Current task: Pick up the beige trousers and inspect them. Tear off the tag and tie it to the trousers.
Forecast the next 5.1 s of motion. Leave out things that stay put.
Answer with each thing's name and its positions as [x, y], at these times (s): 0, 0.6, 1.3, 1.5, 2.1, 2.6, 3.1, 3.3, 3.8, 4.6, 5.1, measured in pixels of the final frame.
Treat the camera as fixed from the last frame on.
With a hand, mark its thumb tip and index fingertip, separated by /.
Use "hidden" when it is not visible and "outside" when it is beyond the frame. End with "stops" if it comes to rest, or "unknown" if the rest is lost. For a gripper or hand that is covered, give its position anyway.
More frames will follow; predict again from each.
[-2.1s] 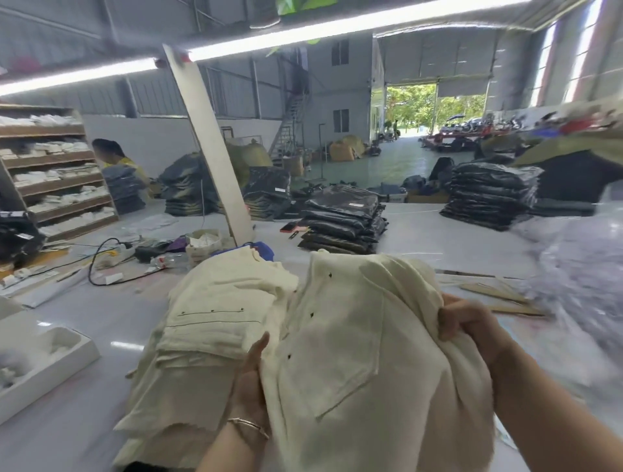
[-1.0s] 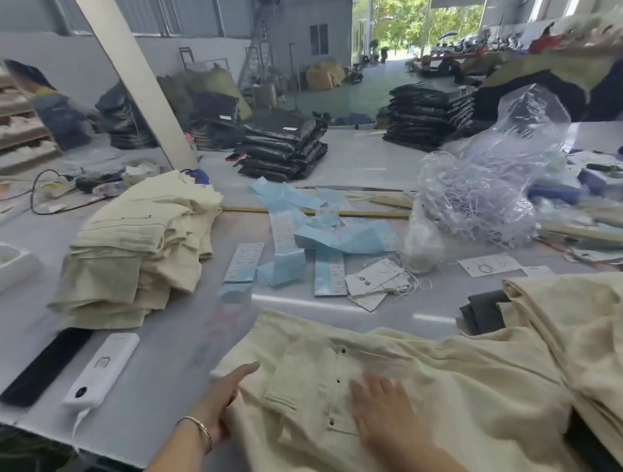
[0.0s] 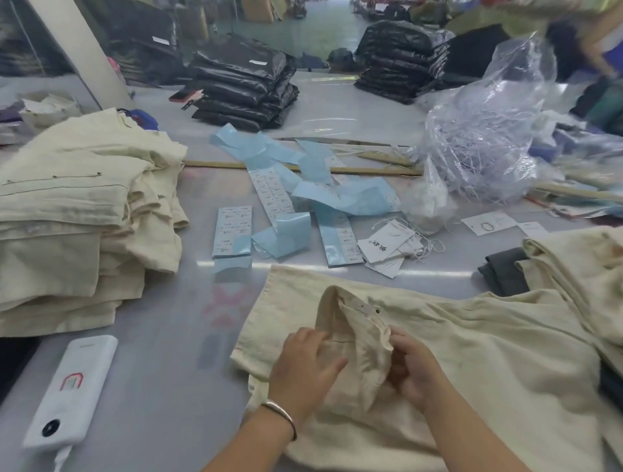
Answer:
beige trousers: [423, 375] [431, 375] [344, 313] stops
short blue label backing strip: [233, 240] [233, 240] [233, 240] [233, 240] [240, 236] [239, 255] [243, 263] [242, 264] [245, 257] [244, 257] [250, 252]
small white size sticker: hidden hidden hidden hidden [229, 239] [228, 243] [238, 247] [240, 251] [240, 249] [247, 243] [249, 234]
left hand: [345, 355]/[332, 334] [368, 320]/[366, 306] [271, 265]/[275, 269] [225, 262]/[215, 262] [232, 248]/[228, 245] [239, 254]/[239, 238] [248, 254]/[249, 238] [235, 236]/[249, 234] [232, 237]/[242, 234] [240, 227]/[247, 228] [239, 221]/[244, 222]
right hand: [377, 348]/[370, 336] [373, 357]/[363, 337] [333, 327]/[330, 321] [320, 304]/[309, 300] [276, 249]/[268, 248] [242, 238]/[244, 231] [243, 239]/[243, 232] [246, 239]/[244, 234] [243, 233]/[245, 226] [247, 228]/[250, 223] [250, 222]/[254, 212]

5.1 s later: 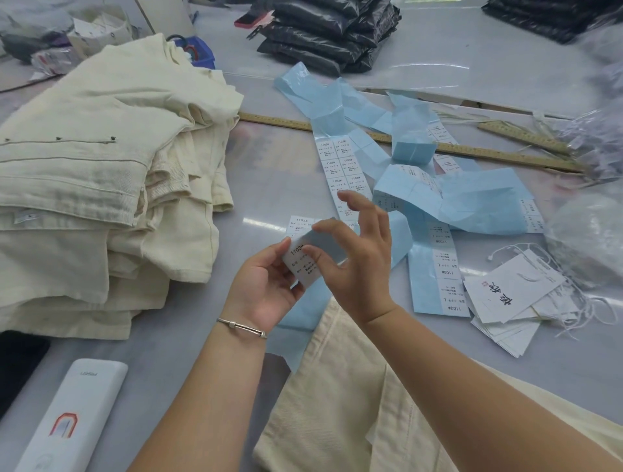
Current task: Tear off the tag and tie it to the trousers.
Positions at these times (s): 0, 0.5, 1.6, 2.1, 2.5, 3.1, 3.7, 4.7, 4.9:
short blue label backing strip: [303, 287] [275, 267] [305, 277] [302, 255] [285, 238] stops
small white size sticker: [305, 263] [304, 262] [310, 269] [362, 263] [442, 313] [532, 379] [512, 337] [518, 301] [560, 346]
white hang tag with black characters: hidden hidden hidden hidden hidden hidden [502, 299] [610, 302] [603, 371]
left hand: [293, 240]/[300, 242] [294, 240]/[302, 233] [300, 243]/[306, 242] [276, 205]/[292, 202] [286, 251]/[268, 232] [519, 368]/[517, 372] [487, 347]/[502, 347] [489, 320]/[499, 307] [526, 360]/[542, 358]
right hand: [310, 242]/[317, 228] [305, 245]/[314, 240] [319, 240]/[317, 247] [372, 246]/[382, 239] [443, 323]/[449, 288] [569, 373]/[568, 343] [529, 299]/[498, 281] [611, 258]/outside [593, 355]/[595, 312]

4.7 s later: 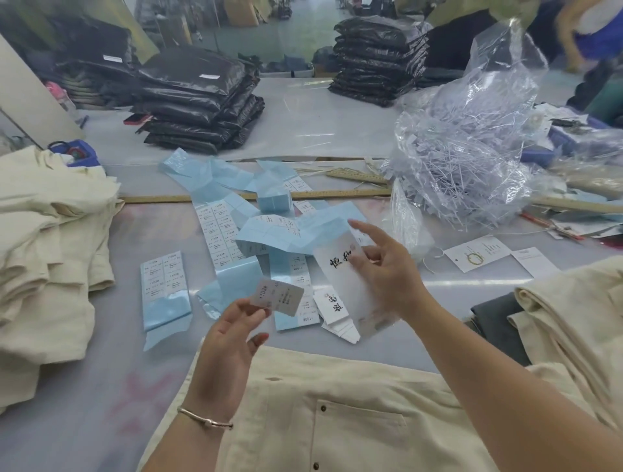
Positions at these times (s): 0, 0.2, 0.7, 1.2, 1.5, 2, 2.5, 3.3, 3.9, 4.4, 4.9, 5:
small white size sticker: [277, 297] [268, 317] [220, 329] [204, 325] [209, 331] [233, 396] [277, 407] [285, 411] [304, 445] [322, 458] [308, 391] [307, 388]
white hang tag with black characters: [354, 282] [349, 329] [307, 407] [277, 468] [274, 470] [303, 402] [292, 425] [287, 409] [309, 436] [323, 451] [311, 381] [311, 379]
left hand: [261, 315]/[263, 304] [253, 332]/[254, 327] [234, 430]/[218, 343] [303, 452]/[212, 330] [291, 442]/[223, 325] [213, 384]/[212, 398] [284, 423]/[265, 404] [310, 449]/[246, 316] [306, 465]/[306, 442] [327, 432]/[325, 437] [315, 351]/[298, 381] [314, 350]/[304, 377]
right hand: [351, 253]/[344, 230] [343, 320]/[336, 291] [313, 430]/[327, 329] outside/[298, 361] outside/[295, 357] [304, 438]/[302, 361] outside/[301, 356] outside/[311, 350] [292, 450]/[306, 362] [327, 385]/[324, 387] [385, 314]/[393, 311] [377, 307]/[384, 305]

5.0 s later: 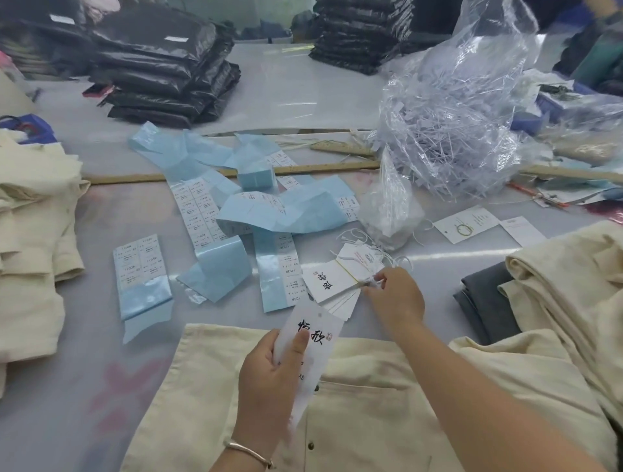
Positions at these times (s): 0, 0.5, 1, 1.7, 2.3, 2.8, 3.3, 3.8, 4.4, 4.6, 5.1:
beige trousers: [375, 414] [375, 414] [375, 414] [375, 414] [375, 414] [375, 414] [375, 414] [375, 414] [390, 430] [386, 446] [380, 468]
small white size sticker: [300, 370] [313, 373] [315, 393] [257, 438] outside outside outside outside [311, 451] [316, 436] [325, 407]
white hang tag with black characters: [304, 360] [315, 363] [316, 388] [257, 434] outside outside outside outside [296, 461] [329, 418] [326, 424]
white tag string: [374, 282] [385, 274] [370, 310] [293, 459] [240, 427] [245, 436] [275, 445] [286, 442] [282, 368] [262, 447] outside
left hand: [305, 331]/[296, 359] [317, 331]/[305, 360] [307, 349]/[336, 344] [254, 393]/[283, 400] [215, 430]/[234, 422] [194, 461]/[247, 445] [270, 422]/[267, 443] [288, 410]/[287, 428] [247, 422]/[238, 387] [229, 438]/[226, 409] outside
right hand: [368, 283]/[375, 280] [391, 268]/[392, 273] [369, 322]/[374, 324] outside/[279, 446] [243, 415]/[246, 444] [261, 414]/[259, 450] [292, 413]/[287, 379] [285, 437]/[286, 442] [293, 355]/[296, 363] [253, 444]/[254, 441] outside

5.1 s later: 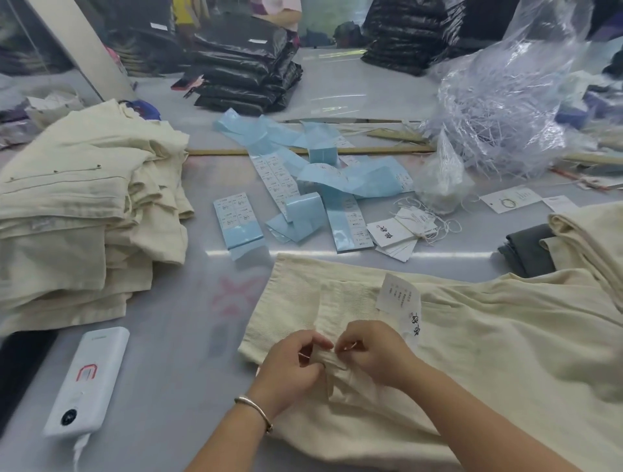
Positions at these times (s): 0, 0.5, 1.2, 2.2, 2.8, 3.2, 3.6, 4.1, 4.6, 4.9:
beige trousers: [433, 365] [440, 370] [435, 363] [435, 363] [435, 363] [435, 363] [435, 363] [435, 363] [439, 370] [434, 380]
small white size sticker: [399, 300] [400, 295] hidden [366, 313] [373, 315] [373, 313] [373, 312] [380, 333] [388, 354] [389, 361]
white hang tag with black characters: [400, 309] [399, 303] [393, 311] [366, 313] [373, 314] [373, 312] [372, 312] [379, 351] [379, 353] [382, 361]
white tag string: [319, 356] [329, 350] [331, 357] [359, 350] [359, 342] [360, 340] [358, 343] [339, 368] [333, 387] [333, 387]
left hand: [317, 367]/[333, 349] [337, 353]/[332, 355] [322, 336]/[325, 337] [367, 339]/[367, 340] [367, 334]/[363, 339] [367, 334]/[363, 339] [366, 336]/[363, 340] [369, 343]/[355, 335] [388, 299]/[376, 262] [411, 330]/[395, 296]
right hand: [342, 353]/[334, 354] [343, 352]/[334, 351] [438, 287]/[402, 265] [368, 344]/[368, 348] [372, 341]/[370, 340] [373, 339]/[369, 336] [374, 342]/[368, 339] [371, 340]/[373, 324] [412, 348]/[413, 338] [454, 399]/[457, 400]

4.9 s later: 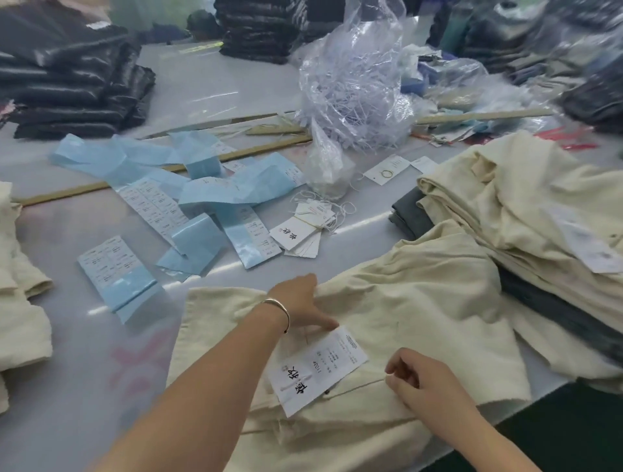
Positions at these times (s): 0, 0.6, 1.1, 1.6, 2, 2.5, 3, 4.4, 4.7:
beige trousers: [370, 360] [386, 338] [363, 347] [358, 348] [372, 352] [509, 296] outside outside outside
small white size sticker: [326, 363] [386, 359] [371, 348] [366, 332] [378, 336] [519, 222] outside hidden hidden
white hang tag with black characters: [317, 371] [385, 372] [375, 362] [373, 341] [386, 347] [550, 237] outside hidden hidden
white tag string: [279, 424] [387, 433] [395, 413] [401, 399] [407, 412] hidden hidden hidden hidden
left hand: [337, 325]/[315, 295] [349, 288]/[350, 278] [317, 359]/[303, 357] [322, 318]/[316, 334] [340, 340]/[324, 335] [446, 248]/[437, 235] outside [478, 218]/[478, 226] [271, 306]/[267, 302]
right hand: [387, 378]/[389, 380] [444, 378]/[500, 406] [414, 367]/[405, 344] [405, 301]/[406, 309] [408, 304]/[384, 311] [551, 245]/[520, 200] outside [607, 162]/[598, 161] [424, 239]/[423, 249]

